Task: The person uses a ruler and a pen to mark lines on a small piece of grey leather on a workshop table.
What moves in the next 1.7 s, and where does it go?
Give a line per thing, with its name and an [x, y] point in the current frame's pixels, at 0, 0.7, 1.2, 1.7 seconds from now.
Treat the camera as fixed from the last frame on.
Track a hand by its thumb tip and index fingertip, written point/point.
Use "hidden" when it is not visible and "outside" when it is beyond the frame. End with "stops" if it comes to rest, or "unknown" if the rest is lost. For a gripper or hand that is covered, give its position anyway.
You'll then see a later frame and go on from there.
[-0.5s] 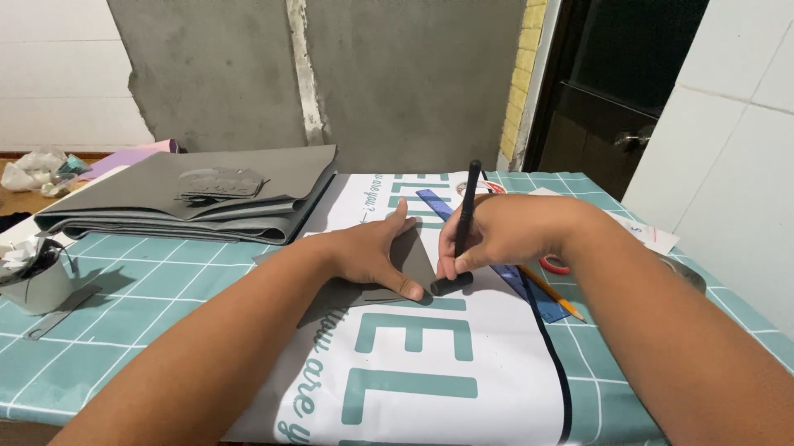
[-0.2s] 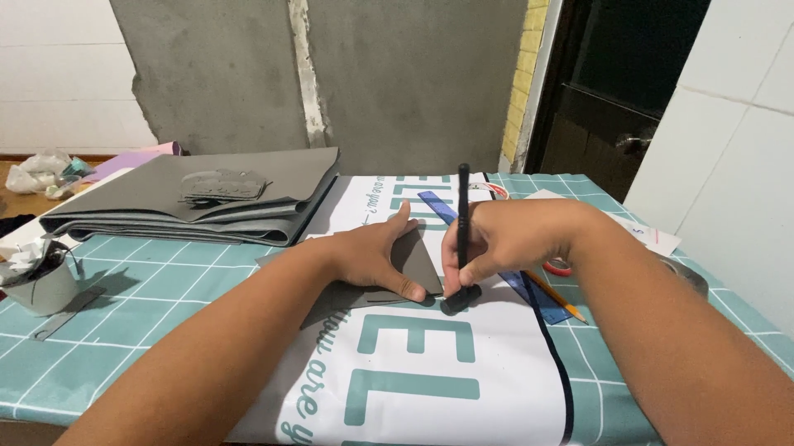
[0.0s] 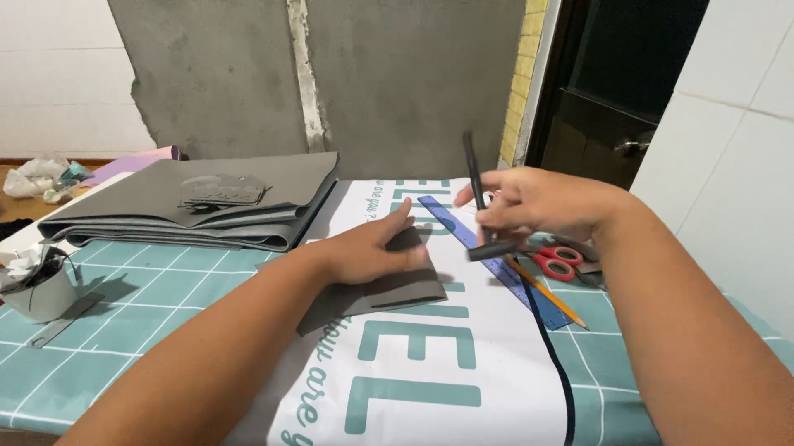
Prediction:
small grey leather piece: [404, 273] [403, 267] [401, 265] [406, 247]
left hand: [434, 255]/[406, 207] [395, 262]/[379, 215] [396, 270]/[387, 202] [417, 231]/[381, 151]
right hand: [477, 225]/[455, 209] [424, 253]/[424, 222] [410, 254]/[401, 209] [432, 211]/[432, 210]

